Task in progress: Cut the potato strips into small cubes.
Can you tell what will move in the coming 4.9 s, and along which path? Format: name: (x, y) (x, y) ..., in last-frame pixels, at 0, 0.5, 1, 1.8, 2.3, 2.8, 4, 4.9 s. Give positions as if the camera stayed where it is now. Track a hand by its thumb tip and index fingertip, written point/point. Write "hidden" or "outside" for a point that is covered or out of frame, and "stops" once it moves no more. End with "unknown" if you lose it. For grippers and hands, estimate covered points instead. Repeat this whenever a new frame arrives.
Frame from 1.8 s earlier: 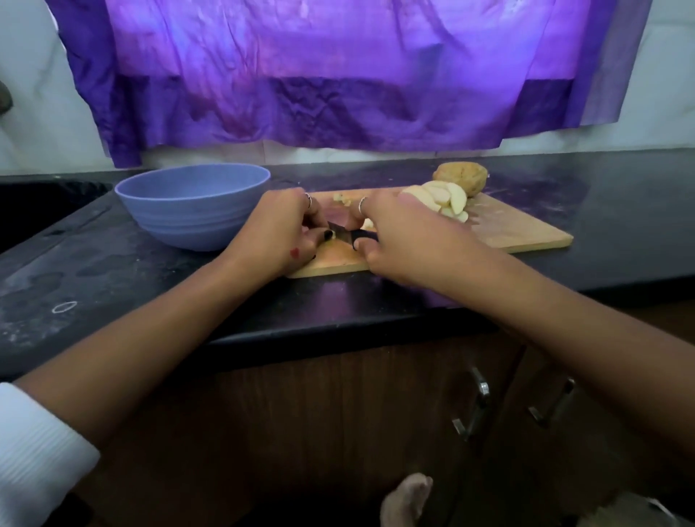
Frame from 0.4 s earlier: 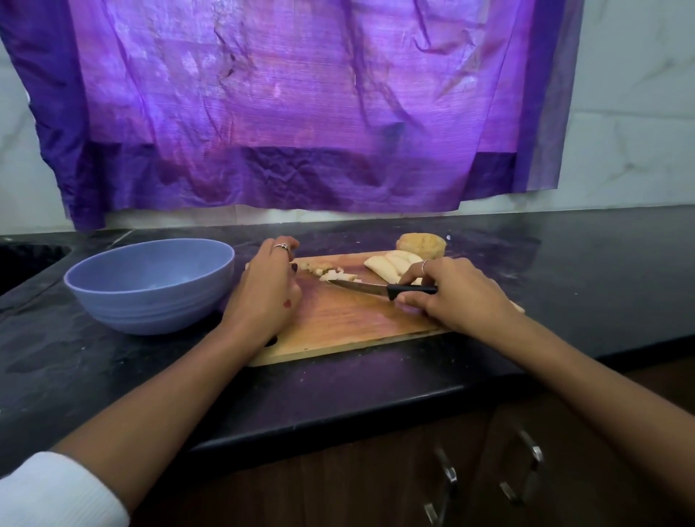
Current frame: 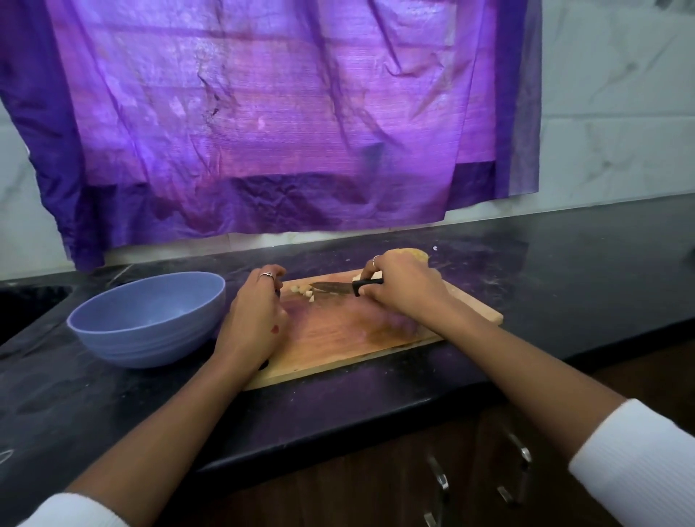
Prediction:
small black-handled knife: (352, 287) (333, 295) (407, 265) (415, 258) (397, 310) (389, 336) (373, 323) (360, 323)
thin potato strip: hidden hidden hidden (353, 259) (330, 334) (326, 337) (322, 338) (320, 340)
diced potato pieces: (305, 292) hidden hidden (328, 289) stops
left hand: (266, 299)/(280, 266) (265, 304)/(280, 261) (382, 291)/(351, 254) (344, 246)/(348, 263) (315, 339)/(317, 324) (311, 342)/(305, 340) (312, 344)/(310, 345) (314, 344)/(312, 343)
right hand: (359, 284)/(360, 275) (342, 287)/(336, 284) (422, 270)/(418, 267) (420, 266)/(420, 260) (406, 319)/(404, 295) (399, 341)/(391, 318) (375, 325)/(369, 305) (369, 331)/(361, 308)

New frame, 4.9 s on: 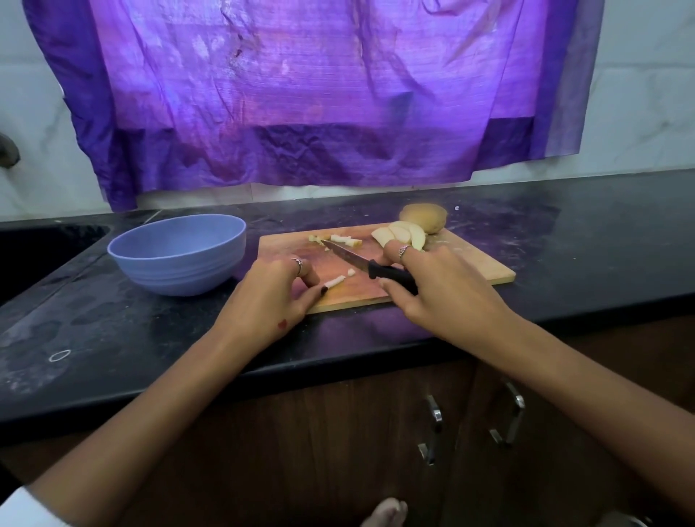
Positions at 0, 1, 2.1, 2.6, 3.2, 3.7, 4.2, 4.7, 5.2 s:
small black-handled knife: (370, 267) (355, 287) (347, 293) (343, 292) (345, 275) (410, 285) (369, 236) (383, 275) (373, 228)
thin potato strip: (332, 283) (326, 285) (322, 289) (319, 289) hidden hidden hidden hidden hidden
left hand: (326, 286)/(325, 285) (324, 284)/(326, 279) (314, 286)/(321, 280) (319, 288)/(320, 286) (321, 288)/(319, 293) (327, 261)/(335, 258) (295, 236)/(309, 221) (282, 240)/(302, 217) (287, 239)/(306, 221)
right hand: (378, 275)/(372, 253) (357, 294)/(352, 275) (347, 300)/(345, 280) (345, 301)/(339, 279) (353, 278)/(344, 252) (425, 289)/(421, 276) (382, 239)/(381, 230) (400, 277)/(393, 269) (382, 228)/(384, 217)

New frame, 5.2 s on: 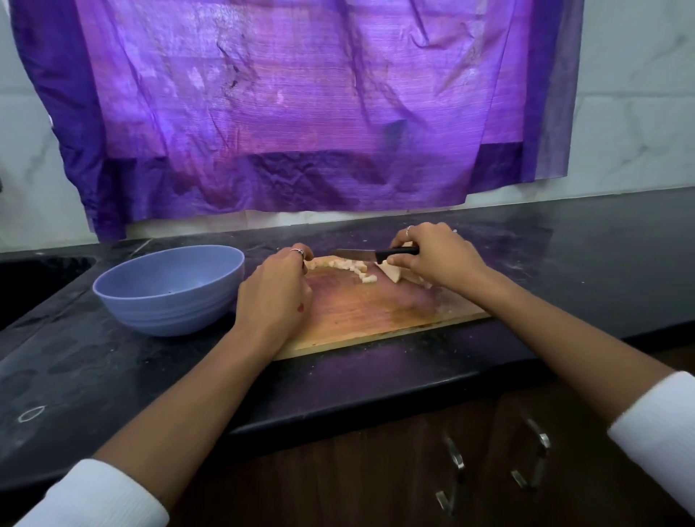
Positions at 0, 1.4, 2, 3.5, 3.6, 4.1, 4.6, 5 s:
small black-handled knife: (377, 255) (441, 255) (464, 291) (425, 290) (407, 303) (355, 321) (341, 308) (351, 313)
wooden cutting board: (371, 301) (386, 298) (392, 339) stops
half-moon potato slice: (390, 271) (390, 271) (390, 271) (331, 334) stops
diced potato pieces: (350, 266) (347, 304) stops
left hand: (288, 270)/(308, 250) (326, 280)/(303, 264) (321, 320)/(301, 290) (360, 343)/(325, 313) (343, 350)/(313, 320) (347, 341)/(324, 301) (352, 343)/(329, 312) (350, 341)/(326, 322)
right hand: (386, 256)/(387, 244) (453, 263)/(455, 262) (481, 301)/(481, 293) (434, 308)/(431, 291) (411, 313)/(394, 280) (362, 312)/(347, 297) (346, 293)/(340, 293) (364, 295)/(351, 304)

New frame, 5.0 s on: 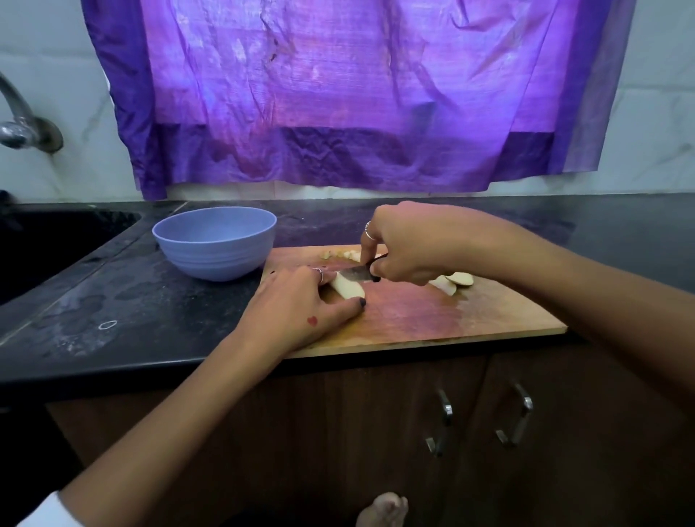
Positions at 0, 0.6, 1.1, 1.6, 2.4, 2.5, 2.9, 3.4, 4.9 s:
small black-handled knife: (367, 272) (406, 301) (424, 279) (409, 306) (419, 290) (404, 278) (370, 278) (350, 266) (401, 299)
short potato strip: hidden (367, 281) (367, 281) (369, 279) (384, 280) (386, 280) (382, 278) (376, 274) (376, 274)
left hand: (364, 296)/(344, 281) (366, 295)/(342, 272) (364, 295)/(344, 281) (365, 294)/(342, 267) (364, 294)/(341, 272) (365, 294)/(340, 270) (364, 294)/(339, 275) (365, 295)/(338, 266) (363, 295)/(337, 269)
right hand: (380, 256)/(368, 264) (406, 301)/(391, 294) (429, 280)/(408, 258) (409, 300)/(388, 290) (420, 284)/(397, 265) (404, 272)/(382, 253) (371, 271)/(358, 258) (352, 256)/(352, 257) (403, 297)/(381, 290)

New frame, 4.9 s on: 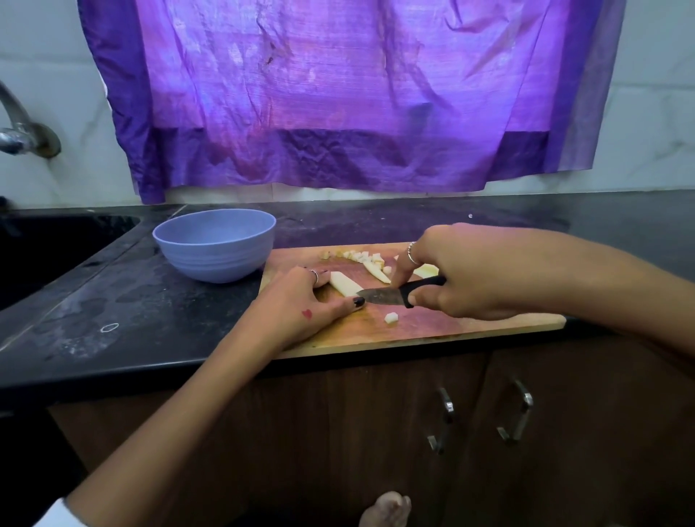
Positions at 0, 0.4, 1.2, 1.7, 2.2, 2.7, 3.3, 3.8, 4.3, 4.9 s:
small black-handled knife: (401, 296) (418, 302) (419, 281) (460, 318) (404, 294) (388, 294) (386, 293) (375, 294) (366, 294) (369, 300)
half-moon potato slice: (345, 285) (348, 285) (341, 298) (346, 291) (341, 293) (338, 294) stops
left hand: (363, 293)/(337, 268) (365, 296)/(340, 276) (355, 294)/(330, 283) (344, 286)/(323, 294) (328, 293)/(314, 298) (329, 298)/(319, 302) (332, 299)/(321, 303) (330, 298)/(318, 303) (330, 297)/(316, 303) (329, 295)/(312, 302)
right hand: (403, 294)/(381, 288) (410, 305)/(392, 299) (421, 279)/(398, 260) (469, 320)/(445, 294) (411, 295)/(402, 278) (390, 287)/(383, 278) (390, 294)/(371, 275) (374, 290)/(369, 278) (363, 291)/(355, 277) (370, 298)/(361, 281)

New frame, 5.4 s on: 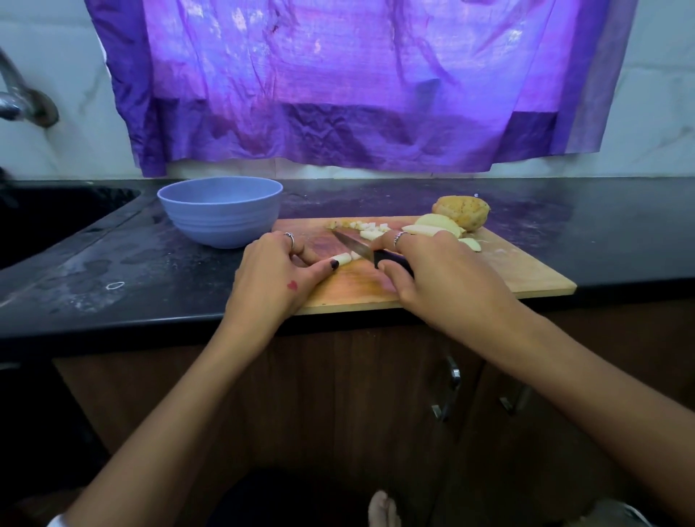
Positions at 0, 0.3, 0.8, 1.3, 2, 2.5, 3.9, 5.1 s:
small black-handled knife: (375, 255) (368, 261) (361, 257) (383, 238) (371, 256) (366, 257) (371, 259) (364, 259)
left hand: (337, 258)/(324, 273) (336, 257)/(320, 269) (337, 260)/(326, 271) (343, 256)/(321, 268) (334, 262)/(331, 262) (338, 261)/(327, 269) (341, 257)/(330, 265) (336, 256)/(333, 260)
right hand: (377, 254)/(366, 241) (370, 255)/(362, 240) (362, 258)/(351, 241) (386, 242)/(379, 214) (378, 258)/(370, 246) (373, 259)/(364, 247) (381, 262)/(373, 246) (372, 267)/(364, 257)

